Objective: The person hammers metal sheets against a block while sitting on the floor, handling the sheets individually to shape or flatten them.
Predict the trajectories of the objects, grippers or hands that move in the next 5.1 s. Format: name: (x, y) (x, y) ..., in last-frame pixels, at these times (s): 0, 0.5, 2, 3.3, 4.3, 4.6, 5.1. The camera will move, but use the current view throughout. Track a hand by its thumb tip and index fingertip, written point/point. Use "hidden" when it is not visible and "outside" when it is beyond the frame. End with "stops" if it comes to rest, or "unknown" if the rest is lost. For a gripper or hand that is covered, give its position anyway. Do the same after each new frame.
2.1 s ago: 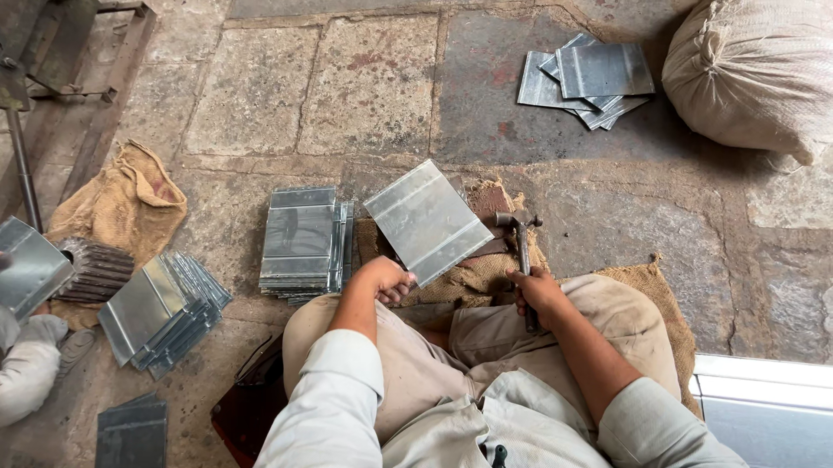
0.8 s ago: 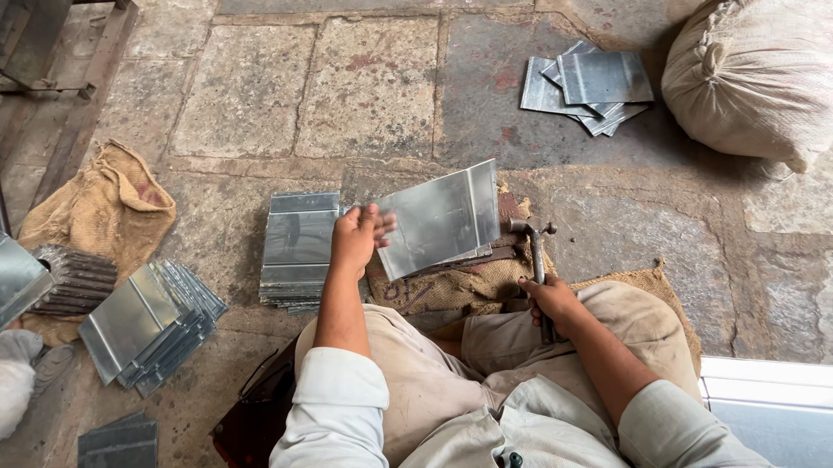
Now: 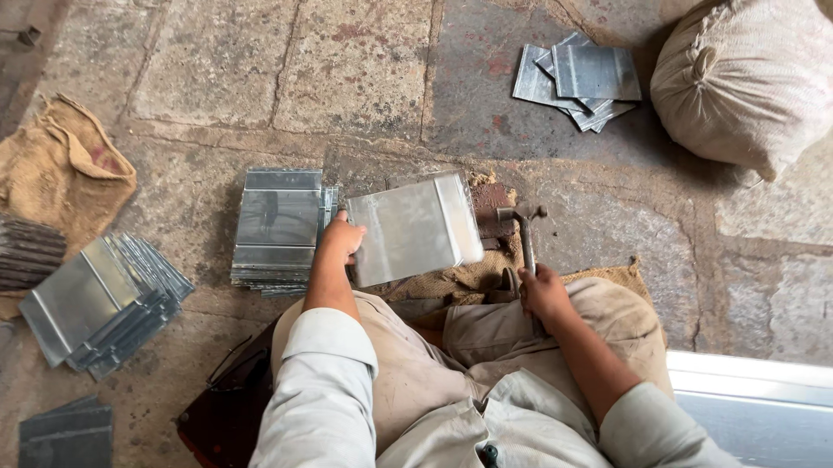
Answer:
ball-peen hammer: (527, 250) (727, 278) (496, 195) (515, 211) (558, 120) (543, 213) (647, 162)
left hand: (368, 226)/(342, 212) (385, 226)/(343, 193) (385, 226)/(345, 195) (381, 227)/(343, 197) (375, 219)/(331, 187) (375, 214)/(335, 184) (372, 213)/(332, 186)
right hand: (520, 271)/(523, 276) (599, 232)/(602, 222) (496, 229)/(497, 228) (499, 241)/(503, 248) (564, 181)/(545, 204) (512, 231)/(514, 226) (583, 214)/(559, 213)

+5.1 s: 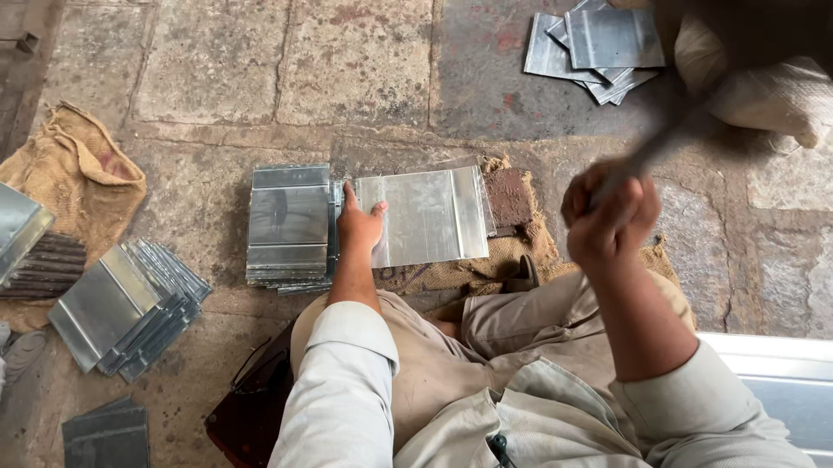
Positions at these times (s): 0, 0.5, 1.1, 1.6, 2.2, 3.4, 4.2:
galvanized metal sheet: (420, 216) (420, 214) (421, 211) (423, 212) (426, 204) stops
ball-peen hammer: (670, 137) (519, 135) (522, 151) (491, 226) (508, 219) (744, 242) (506, 233)
left hand: (383, 203)/(341, 179) (379, 201)/(345, 185) (377, 198)/(347, 187) (379, 199)/(353, 191) (377, 194)/(355, 186) (375, 192)/(355, 187) (370, 193)/(352, 188)
right hand: (603, 196)/(577, 196) (549, 188)/(541, 203) (538, 202)/(541, 221) (513, 241)/(523, 254) (530, 235)/(534, 254) (578, 232)/(567, 243) (528, 261)/(533, 267)

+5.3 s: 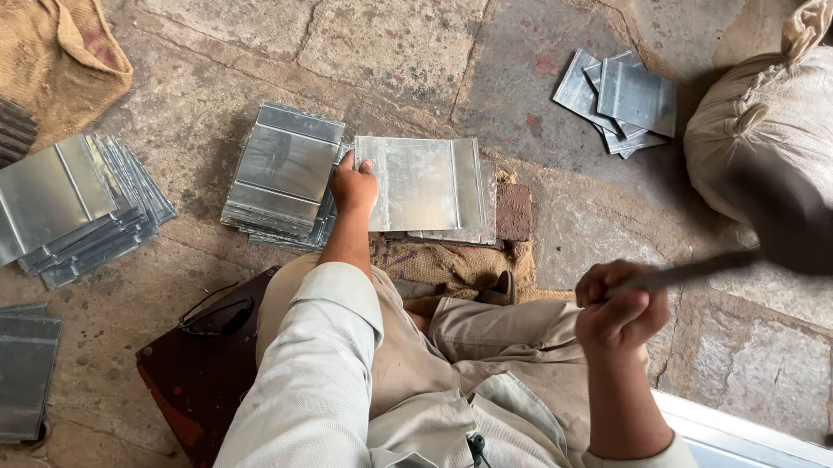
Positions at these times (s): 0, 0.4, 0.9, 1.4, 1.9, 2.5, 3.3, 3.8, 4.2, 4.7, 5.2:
ball-peen hammer: (703, 269) (504, 237) (485, 249) (488, 253) (707, 246) (536, 193) (515, 193) (499, 207) (502, 203) (525, 192) (513, 215)
right hand: (618, 298)/(597, 285) (519, 276)/(522, 291) (506, 276)/(510, 282) (504, 287)/(508, 297) (629, 266)/(614, 242) (525, 215)/(523, 223) (513, 212)/(511, 209) (511, 222)/(510, 222) (513, 221)/(514, 223) (523, 224)/(518, 226) (515, 231)/(513, 228)

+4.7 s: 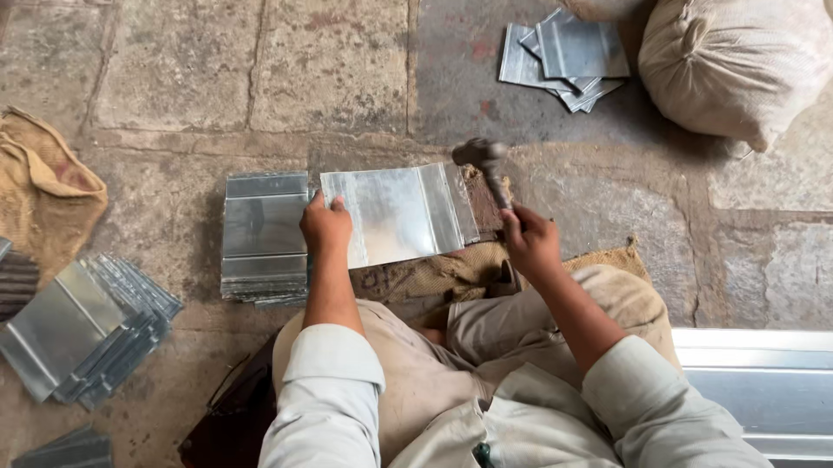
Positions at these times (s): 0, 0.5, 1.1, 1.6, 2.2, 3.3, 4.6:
galvanized metal sheet: (391, 213) (391, 216) (387, 212) (387, 215) (386, 217) (403, 173) (359, 216)
ball-peen hammer: (496, 189) (490, 214) (485, 210) (490, 227) (499, 241) (530, 223) (520, 231)
left hand: (339, 204)/(326, 196) (339, 202)/(330, 195) (335, 201)/(325, 196) (333, 199)/(326, 194) (336, 204)/(319, 204) (367, 201)/(364, 189) (242, 336)/(235, 335)
right hand: (504, 220)/(501, 222) (496, 230)/(496, 227) (498, 240)/(500, 238) (496, 244)/(496, 242) (505, 259)/(507, 267) (519, 232)/(521, 239) (508, 240)/(514, 245)

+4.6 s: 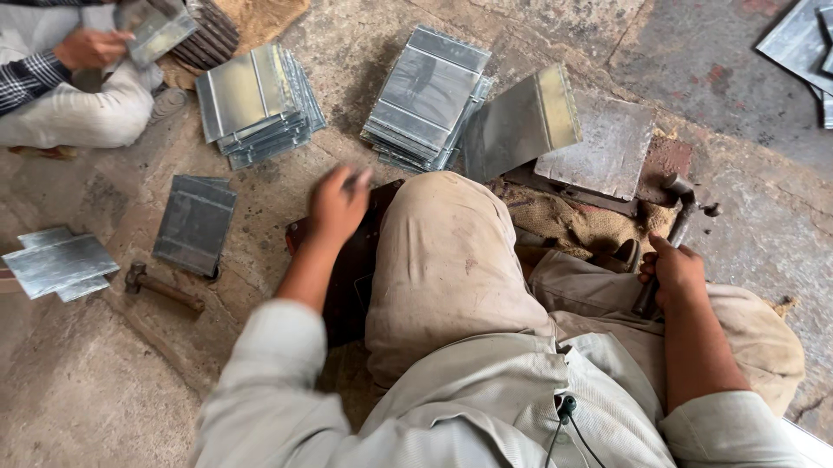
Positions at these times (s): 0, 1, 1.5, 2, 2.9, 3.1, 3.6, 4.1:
galvanized metal sheet: (521, 125) (521, 125) (521, 125) (521, 125) (526, 121) (514, 138) (552, 161) (559, 161)
ball-peen hammer: (675, 234) (661, 234) (659, 226) (666, 240) (659, 240) (653, 241) (658, 236) (662, 237)
black smartphone: hidden hidden (333, 292) (340, 269) stops
left hand: (371, 178)/(366, 174) (359, 296)/(357, 279) (322, 259)/(325, 254) (335, 218)/(317, 208) (554, 167)/(531, 126) (554, 151)/(548, 129) (604, 207)/(604, 191) (526, 130)/(487, 100)
right hand: (654, 235)/(656, 245) (639, 227)/(639, 242) (640, 226)/(639, 241) (645, 232)/(646, 242) (633, 236)/(634, 250) (631, 238)/(632, 252) (633, 235)/(635, 247) (637, 234)/(639, 246)

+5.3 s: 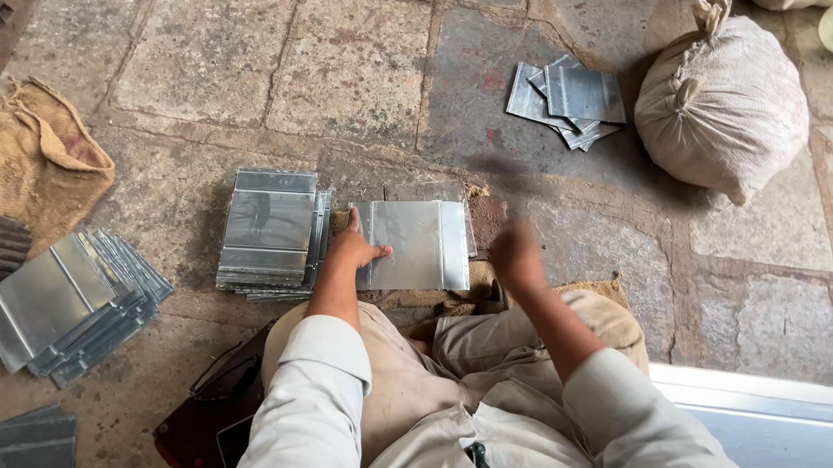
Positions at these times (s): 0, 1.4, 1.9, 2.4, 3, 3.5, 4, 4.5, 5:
galvanized metal sheet: (411, 244) (410, 245) (410, 244) (411, 238) (410, 235) (409, 236) (406, 237) (407, 232) (406, 226)
ball-peen hammer: (510, 202) (477, 228) (642, 214) (649, 144) (626, 133) (488, 187) (472, 238) (665, 251) (654, 145)
right hand: (503, 245)/(504, 239) (494, 248)/(503, 228) (549, 213)/(554, 209) (549, 196)/(552, 202) (571, 197)/(578, 196) (505, 239)/(507, 238) (496, 258)/(500, 257) (561, 258)/(552, 239) (598, 212)/(575, 212)

